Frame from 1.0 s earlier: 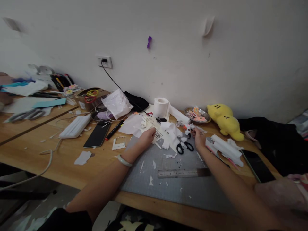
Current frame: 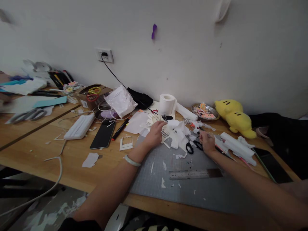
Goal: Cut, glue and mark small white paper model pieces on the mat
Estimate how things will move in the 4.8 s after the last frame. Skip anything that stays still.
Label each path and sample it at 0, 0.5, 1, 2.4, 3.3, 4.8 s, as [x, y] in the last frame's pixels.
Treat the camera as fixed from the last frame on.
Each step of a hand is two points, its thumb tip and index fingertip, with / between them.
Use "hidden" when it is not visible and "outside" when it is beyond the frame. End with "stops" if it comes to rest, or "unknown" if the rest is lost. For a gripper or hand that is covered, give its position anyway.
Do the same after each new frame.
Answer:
white and orange hot glue gun: [194, 127] [194, 127] [194, 127] [194, 127] [194, 127] [207, 123]
small white paper strip: [180, 156] [178, 155] [182, 147] [183, 147] [183, 145] [167, 134]
left hand: [159, 133]/[167, 124] [173, 141]/[174, 140] [183, 156]/[183, 147] [183, 144]/[182, 148] [183, 143]/[185, 147] [167, 129]/[170, 131]

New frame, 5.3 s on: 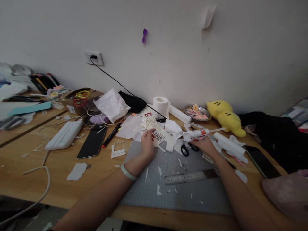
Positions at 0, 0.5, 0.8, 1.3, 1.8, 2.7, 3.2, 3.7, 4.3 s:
white and orange hot glue gun: [197, 134] [190, 138] [189, 137] [190, 137] [190, 137] [191, 136] [194, 131] [196, 128] [195, 129]
left hand: [151, 130]/[155, 130] [153, 130]/[157, 131] [153, 130]/[157, 131] [154, 131]/[158, 132] [154, 130]/[158, 131] [154, 130]/[158, 132] [155, 130]/[159, 131] [160, 132]/[164, 131] [168, 136]/[173, 138]
right hand: [189, 140]/[190, 137] [189, 143]/[188, 141] [188, 142]/[186, 141] [190, 142]/[186, 140] [190, 142]/[186, 140] [188, 142]/[187, 139] [189, 136]/[191, 136] [195, 132]/[196, 134] [182, 138]/[181, 137]

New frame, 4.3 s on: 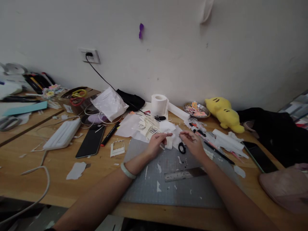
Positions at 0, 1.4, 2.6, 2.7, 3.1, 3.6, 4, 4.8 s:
small white paper strip: [163, 146] [172, 134] [170, 138] stops
right hand: [182, 135]/[181, 134] [177, 138]/[176, 138] [175, 142]/[175, 145] [175, 142]/[176, 145] [175, 143]/[175, 145] [176, 141]/[173, 141] stops

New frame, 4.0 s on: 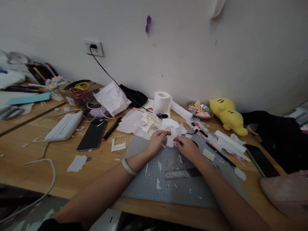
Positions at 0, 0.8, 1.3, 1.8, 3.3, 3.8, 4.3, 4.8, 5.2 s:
left hand: [167, 131]/[171, 134] [166, 131]/[170, 134] [167, 131]/[171, 134] [175, 137]/[175, 140] [167, 141]/[168, 138] [168, 138]/[169, 136] [167, 140]/[169, 137] stops

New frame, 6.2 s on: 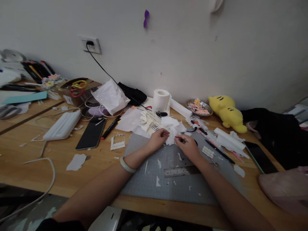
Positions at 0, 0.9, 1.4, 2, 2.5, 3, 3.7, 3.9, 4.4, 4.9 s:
left hand: [166, 138]/[169, 135] [163, 130]/[165, 128] [170, 133]/[169, 130] [171, 138]/[170, 132] [171, 140]/[171, 133] [172, 141]/[172, 134] [172, 141]/[172, 134] [171, 141]/[172, 135] [172, 141]/[173, 136] [172, 141]/[173, 137]
right hand: [176, 139]/[174, 139] [177, 137]/[177, 140] [178, 135]/[176, 138] [176, 137]/[176, 139] [176, 138]/[176, 141] [178, 140]/[178, 143] [175, 141]/[177, 143] [175, 140]/[178, 144] stops

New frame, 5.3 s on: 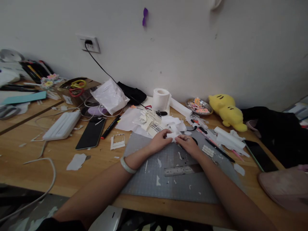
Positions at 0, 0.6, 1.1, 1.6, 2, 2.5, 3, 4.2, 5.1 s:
left hand: [171, 139]/[173, 135] [171, 138]/[173, 133] [172, 139]/[173, 134] [172, 138]/[174, 133] [171, 138]/[172, 130] [171, 137]/[173, 132] [170, 134]/[173, 131] stops
right hand: [176, 138]/[177, 143] [175, 138]/[178, 142] [175, 138]/[177, 142] [175, 138]/[178, 142] [175, 136]/[177, 140] [175, 138]/[177, 141] [176, 136]/[178, 140] [180, 133]/[178, 139] [175, 139]/[175, 141]

